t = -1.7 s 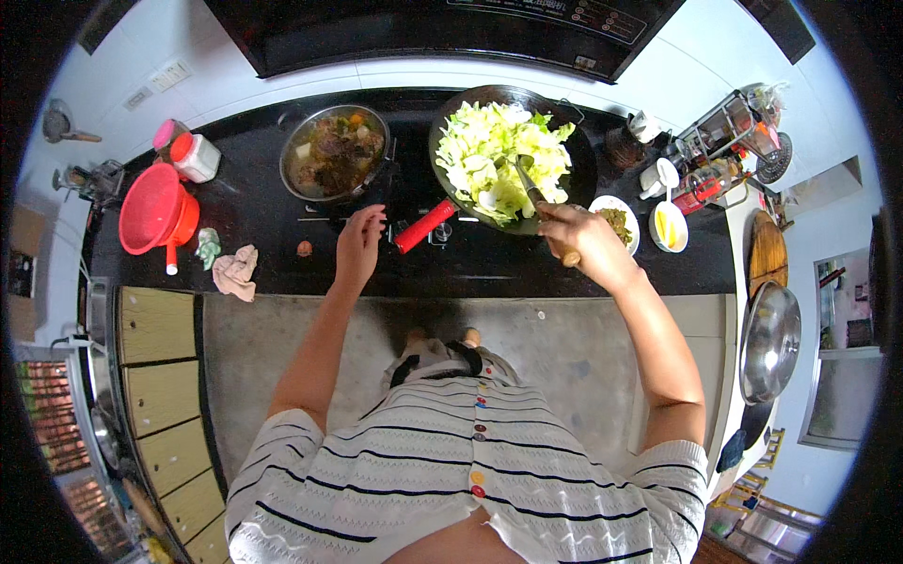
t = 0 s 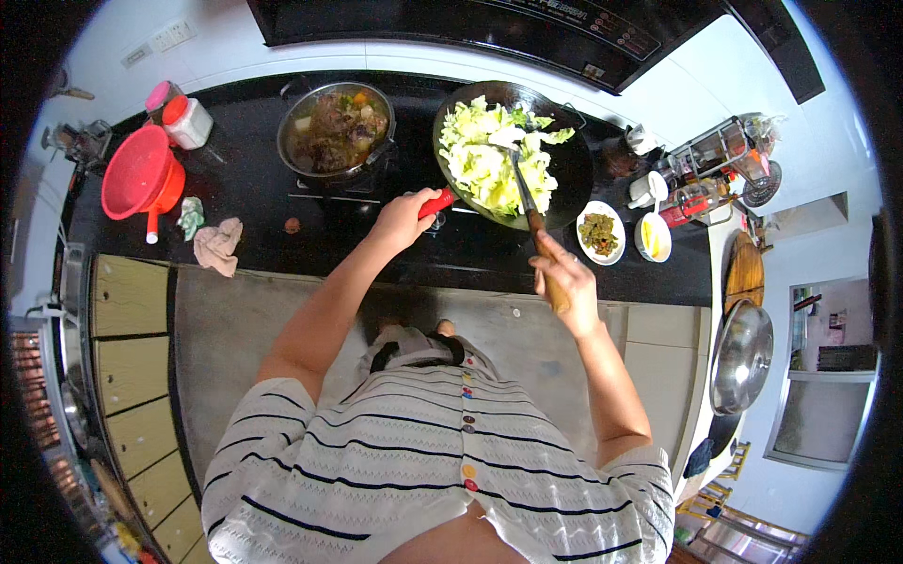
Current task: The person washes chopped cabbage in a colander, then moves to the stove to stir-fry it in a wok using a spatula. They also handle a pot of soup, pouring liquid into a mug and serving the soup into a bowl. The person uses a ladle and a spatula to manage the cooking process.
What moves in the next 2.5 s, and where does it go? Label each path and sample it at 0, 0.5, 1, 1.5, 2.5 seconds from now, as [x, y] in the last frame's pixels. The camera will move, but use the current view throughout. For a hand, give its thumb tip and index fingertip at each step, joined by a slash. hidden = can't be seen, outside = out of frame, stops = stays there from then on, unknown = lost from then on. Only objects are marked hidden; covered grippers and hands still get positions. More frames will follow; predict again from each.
metal spatula with wooden handle: [533, 220] [529, 230] [532, 216] [507, 205] [601, 183]
right hand: [543, 277]/[537, 263] [547, 295]/[545, 277] [538, 263]/[534, 245] [510, 257]/[505, 237] [637, 178]/[639, 186]

